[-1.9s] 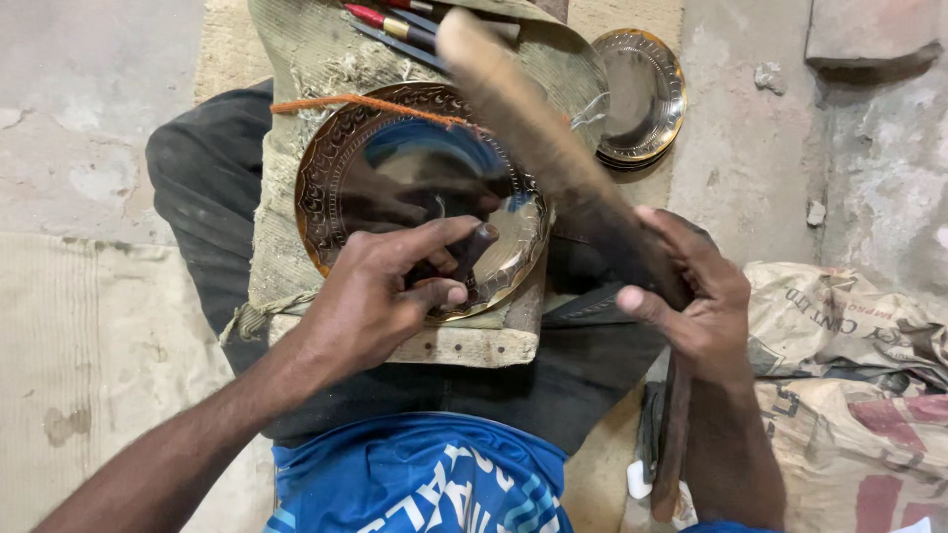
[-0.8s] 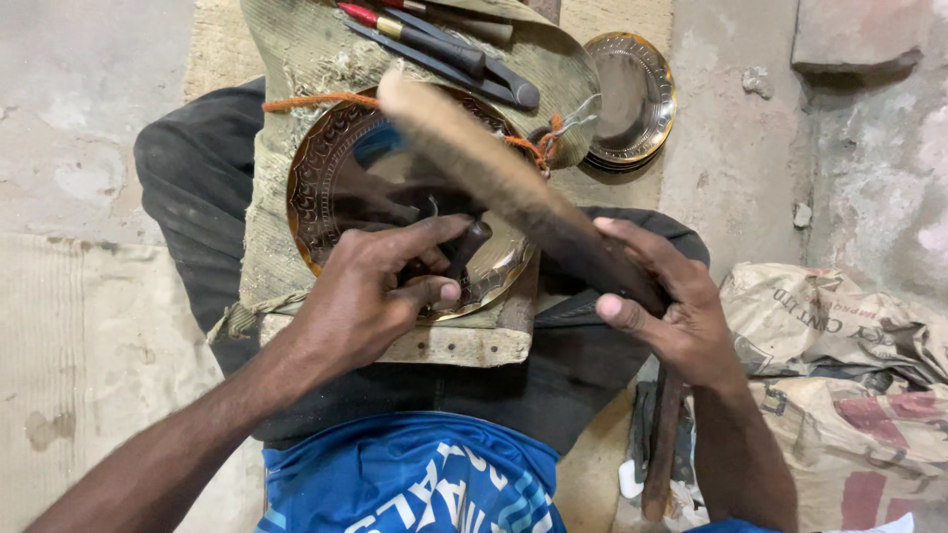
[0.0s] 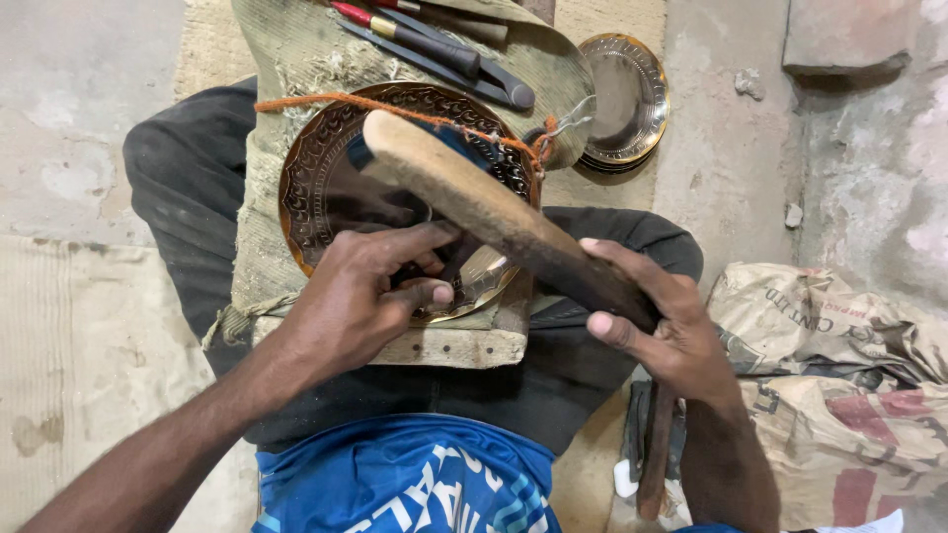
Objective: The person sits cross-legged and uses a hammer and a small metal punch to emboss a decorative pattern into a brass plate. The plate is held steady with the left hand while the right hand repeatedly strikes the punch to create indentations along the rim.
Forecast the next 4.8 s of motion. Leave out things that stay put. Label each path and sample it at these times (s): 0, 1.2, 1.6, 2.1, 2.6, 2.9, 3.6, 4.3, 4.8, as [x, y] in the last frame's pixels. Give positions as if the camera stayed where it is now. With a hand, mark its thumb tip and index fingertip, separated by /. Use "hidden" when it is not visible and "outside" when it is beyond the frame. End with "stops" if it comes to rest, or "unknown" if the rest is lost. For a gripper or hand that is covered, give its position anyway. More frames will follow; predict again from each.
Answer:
long wooden striking stick: [508, 222] [571, 224] [581, 188] [493, 206] [509, 170] [516, 169] [490, 206] [558, 130] [496, 187]
small dark metal punch: [456, 259] [470, 281] [450, 257] [446, 243] [448, 243] [451, 243] [451, 241] [452, 227] [452, 225]
large engraved brass plate: [407, 203] [412, 212] [404, 215] [404, 205] [404, 205] [409, 207] [411, 194] [404, 189] [403, 182]
left hand: [448, 297]/[461, 226] [450, 303]/[481, 255] [445, 288]/[457, 227] [446, 275]/[449, 216] [442, 273]/[447, 216] [450, 273]/[453, 217] [447, 270]/[456, 212] [455, 259]/[455, 203] [454, 252]/[457, 191]
right hand: [581, 323]/[589, 243] [574, 339]/[600, 276] [578, 298]/[601, 237] [558, 284]/[559, 220] [566, 277]/[574, 213] [562, 267]/[574, 204] [567, 275]/[573, 212] [579, 259]/[578, 197] [590, 249]/[588, 189]

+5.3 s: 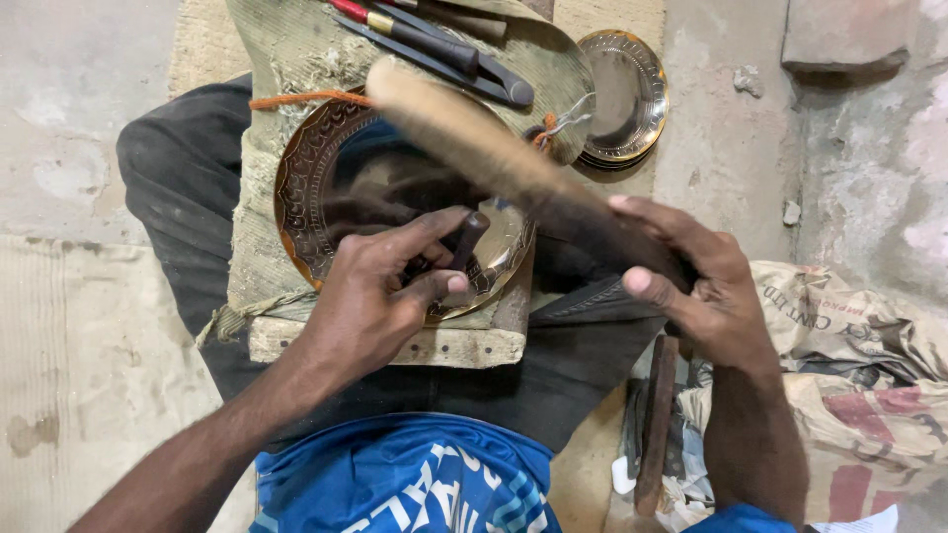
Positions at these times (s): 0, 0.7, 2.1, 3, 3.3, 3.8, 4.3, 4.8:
long wooden striking stick: [527, 178] [539, 154] [544, 137] [555, 142] [496, 211] [568, 107] [474, 148] [480, 251]
small dark metal punch: [464, 246] [465, 243] [457, 250] [447, 258] [451, 260] [447, 259] [426, 270] [430, 280]
large engraved brass plate: [404, 203] [401, 192] [399, 209] [386, 218] [391, 219] [385, 213] [386, 223] [394, 227]
left hand: [465, 282]/[466, 214] [467, 284]/[468, 211] [467, 285]/[460, 214] [453, 294]/[452, 224] [456, 296]/[452, 226] [448, 300]/[453, 227] [421, 314]/[441, 231] [427, 316]/[439, 241]
right hand: [618, 282]/[616, 207] [627, 278]/[628, 191] [616, 275]/[614, 197] [619, 281]/[612, 204] [609, 290]/[610, 210] [507, 229]/[549, 173] [504, 294]/[529, 230] [554, 343]/[552, 273]

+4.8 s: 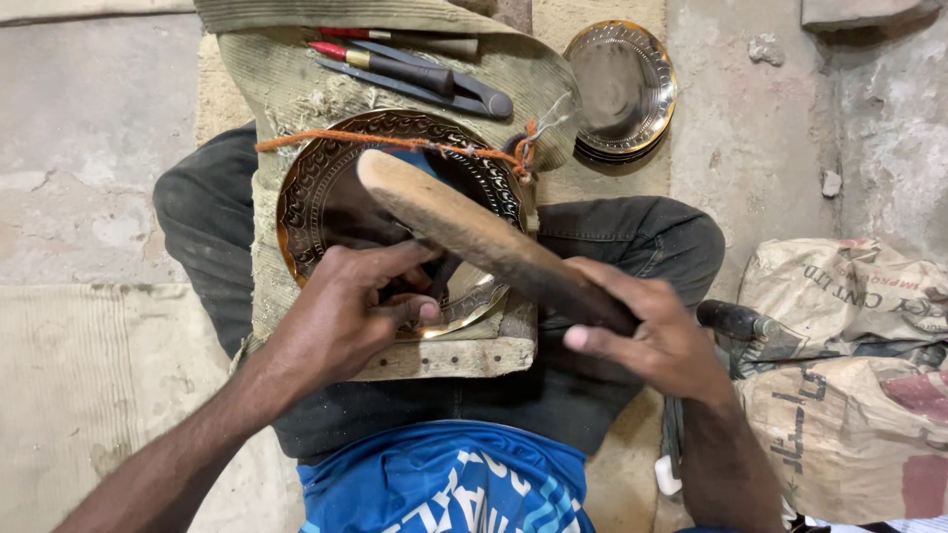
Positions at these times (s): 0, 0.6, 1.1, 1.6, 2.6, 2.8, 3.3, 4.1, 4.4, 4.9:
long wooden striking stick: [496, 244] [508, 217] [507, 240] [544, 194] [520, 239] [517, 241] [562, 177] [531, 240] [518, 244] [550, 215]
small dark metal punch: [443, 275] [439, 275] [443, 288] [452, 293] [468, 276] [468, 278] [470, 275] [475, 283] [480, 286] [483, 275]
large engraved brass plate: [403, 225] [402, 236] [404, 248] [411, 250] [422, 234] stops
left hand: [441, 312]/[449, 237] [438, 313]/[440, 245] [443, 320]/[446, 260] [446, 328]/[448, 265] [470, 309]/[470, 242] [471, 310]/[470, 247] [470, 312]/[470, 246] [476, 319]/[480, 255] [479, 318]/[486, 252] [483, 313]/[483, 248]
right hand: [578, 333]/[573, 262] [585, 312]/[584, 247] [575, 339]/[567, 271] [582, 352]/[563, 293] [599, 325]/[593, 260] [602, 324]/[590, 260] [603, 322]/[596, 257] [608, 334]/[600, 266] [612, 325]/[611, 258] [622, 311]/[619, 241]

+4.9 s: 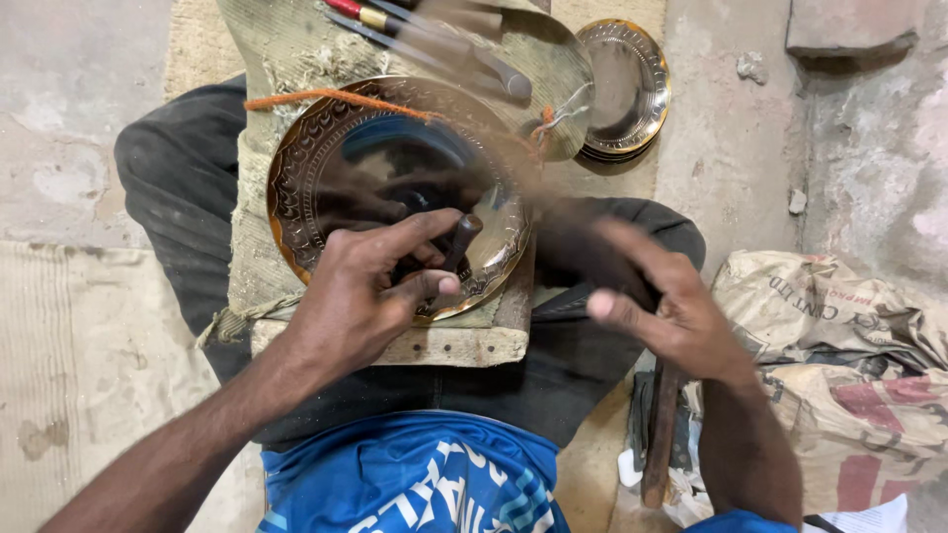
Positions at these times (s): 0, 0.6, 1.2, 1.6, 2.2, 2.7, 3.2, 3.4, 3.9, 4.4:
long wooden striking stick: [533, 185] [591, 148] [584, 140] [679, 115] [595, 116] [561, 117] [496, 194] [520, 142] [497, 199] [530, 111]
small dark metal punch: [458, 246] [465, 242] [474, 239] [479, 235] [465, 235] [456, 238] [448, 244] [444, 246] [442, 246] [443, 232]
large engraved brass plate: [398, 198] [408, 197] [417, 190] [413, 189] [405, 189] [397, 194] [385, 200] [381, 201] [382, 198] [377, 188]
left hand: [456, 287]/[458, 216] [462, 282]/[464, 216] [473, 277]/[476, 207] [480, 275]/[481, 204] [469, 275]/[470, 205] [460, 278]/[458, 207] [452, 284]/[447, 214] [447, 288]/[445, 220] [448, 282]/[446, 216] [449, 273]/[447, 204]
right hand: [604, 292]/[604, 217] [615, 288]/[606, 219] [618, 289]/[613, 219] [653, 255]/[657, 171] [675, 253]/[679, 176] [631, 257]/[625, 190] [618, 266]/[614, 190] [620, 265]/[613, 180] [605, 277]/[597, 212] [612, 254]/[609, 177]

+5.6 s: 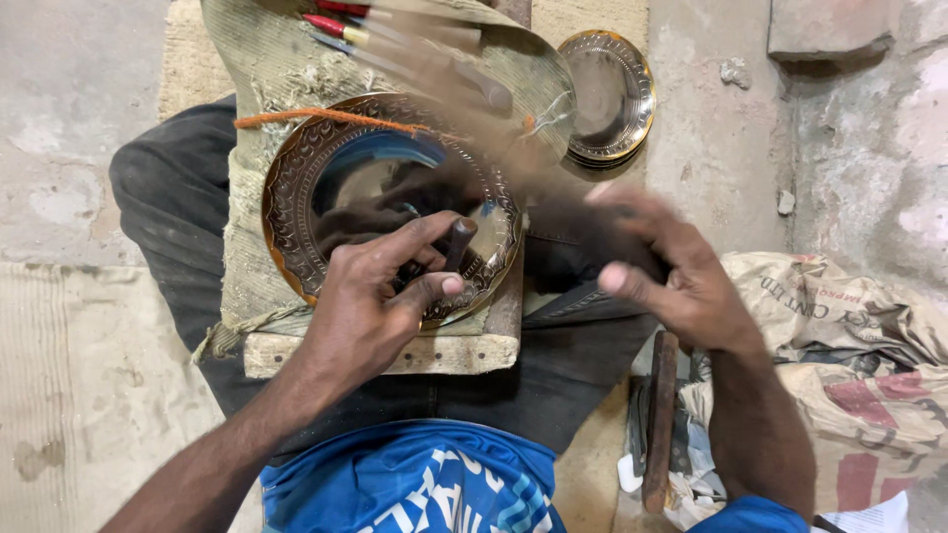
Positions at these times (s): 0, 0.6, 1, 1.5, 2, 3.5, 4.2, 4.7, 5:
long wooden striking stick: [518, 160] [514, 153] [546, 191] [488, 193] [484, 207] [511, 157] [501, 179] [522, 126] [584, 111]
small dark metal punch: [455, 249] [453, 251] [423, 258] [429, 250] [430, 249] [448, 236] [452, 244] [452, 234] [453, 233]
left hand: [460, 285]/[450, 223] [459, 291]/[455, 228] [417, 298]/[435, 233] [423, 288]/[439, 224] [422, 281]/[433, 213] [442, 275]/[452, 209] [443, 279]/[451, 228] [452, 276]/[455, 206] [453, 273]/[455, 203]
right hand: [607, 269]/[613, 185] [605, 287]/[610, 209] [590, 314]/[626, 241] [576, 282]/[597, 205] [570, 300]/[576, 226] [586, 269]/[596, 184] [590, 293]/[599, 212] [620, 240]/[648, 146] [613, 260]/[622, 170]

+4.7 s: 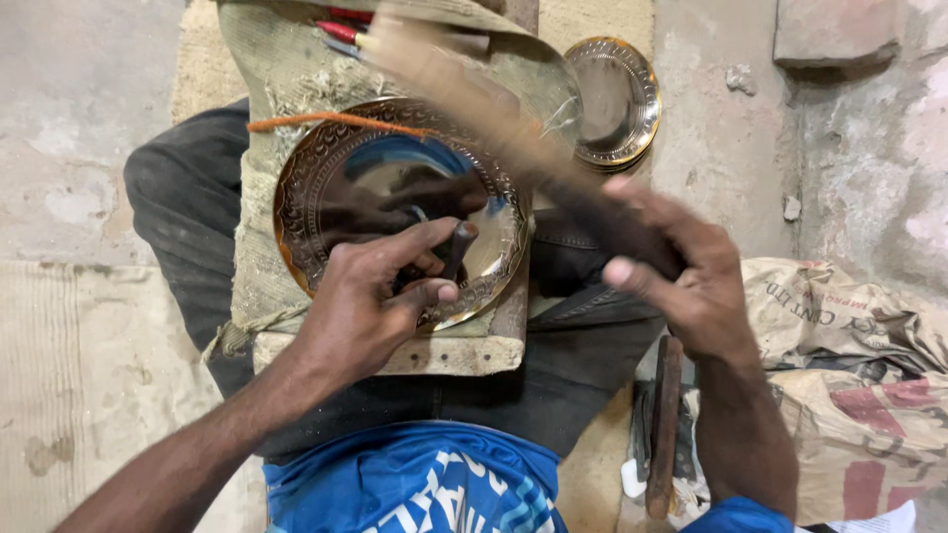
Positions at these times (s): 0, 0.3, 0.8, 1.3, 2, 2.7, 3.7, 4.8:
long wooden striking stick: [524, 148] [586, 136] [497, 214] [521, 134] [529, 146] [619, 129] [515, 200] [508, 172]
left hand: [455, 294]/[458, 225] [455, 291]/[458, 223] [458, 289]/[463, 223] [466, 283]/[465, 216] [466, 287]/[464, 218] [477, 278]/[471, 216] [472, 283]/[470, 224] [434, 298]/[451, 232]
right hand: [621, 261]/[648, 169] [613, 281]/[623, 193] [608, 298]/[605, 220] [615, 260]/[614, 173] [609, 282]/[608, 199] [646, 235]/[647, 145] [618, 281]/[604, 204] [554, 303]/[573, 228]

